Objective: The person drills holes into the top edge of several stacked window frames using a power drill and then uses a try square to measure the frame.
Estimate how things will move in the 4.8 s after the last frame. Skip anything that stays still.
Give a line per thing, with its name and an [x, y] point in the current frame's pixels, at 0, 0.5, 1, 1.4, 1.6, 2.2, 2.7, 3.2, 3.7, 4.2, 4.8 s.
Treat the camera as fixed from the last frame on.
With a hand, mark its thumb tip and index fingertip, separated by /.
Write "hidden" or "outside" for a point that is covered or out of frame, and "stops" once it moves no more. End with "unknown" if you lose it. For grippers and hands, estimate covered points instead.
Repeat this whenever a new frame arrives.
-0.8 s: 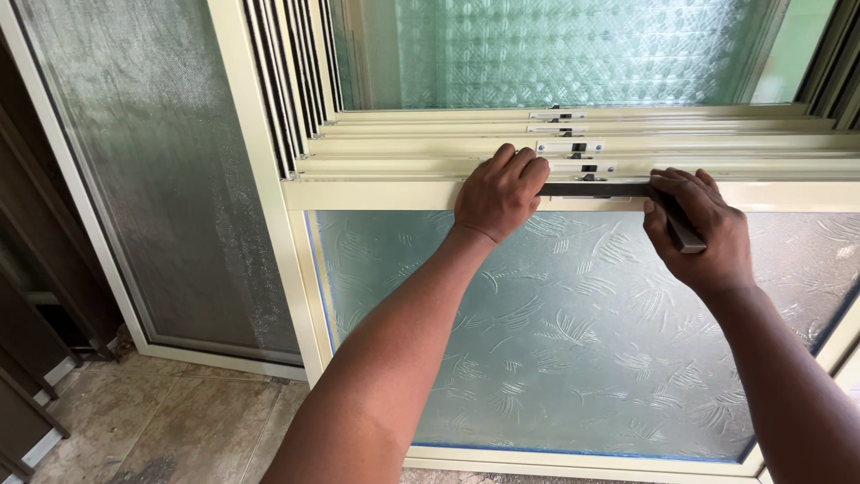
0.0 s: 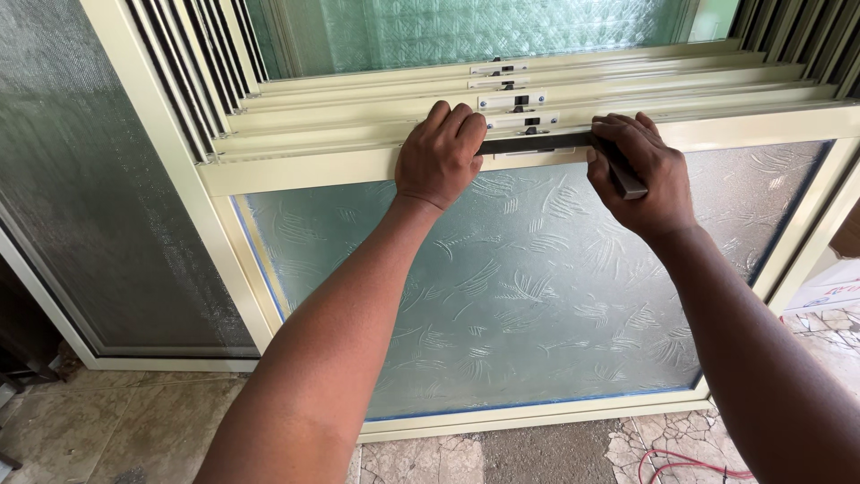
dark metal try square: [580, 142] [580, 142] [602, 120] [428, 163] [411, 152] [382, 144] [389, 146] [392, 152] [384, 138] [363, 127] [532, 192]
left hand: [471, 144]/[473, 135] [467, 147]/[474, 130] [459, 196]/[479, 172] [437, 148]/[470, 135] [412, 129]/[439, 133] [345, 127]/[347, 142] [352, 125]/[350, 149] [355, 136]/[359, 155] [364, 127]/[353, 146] [371, 98]/[375, 126] [477, 205]/[482, 144]
right hand: [595, 153]/[595, 132] [598, 153]/[601, 134] [596, 98]/[592, 127] [439, 219]/[444, 178] [452, 278]/[418, 175] [565, 165]/[565, 92] [595, 139]/[602, 78] [584, 116]/[592, 61] [594, 131]/[602, 80] [547, 147]/[554, 111] [555, 243]/[539, 228]

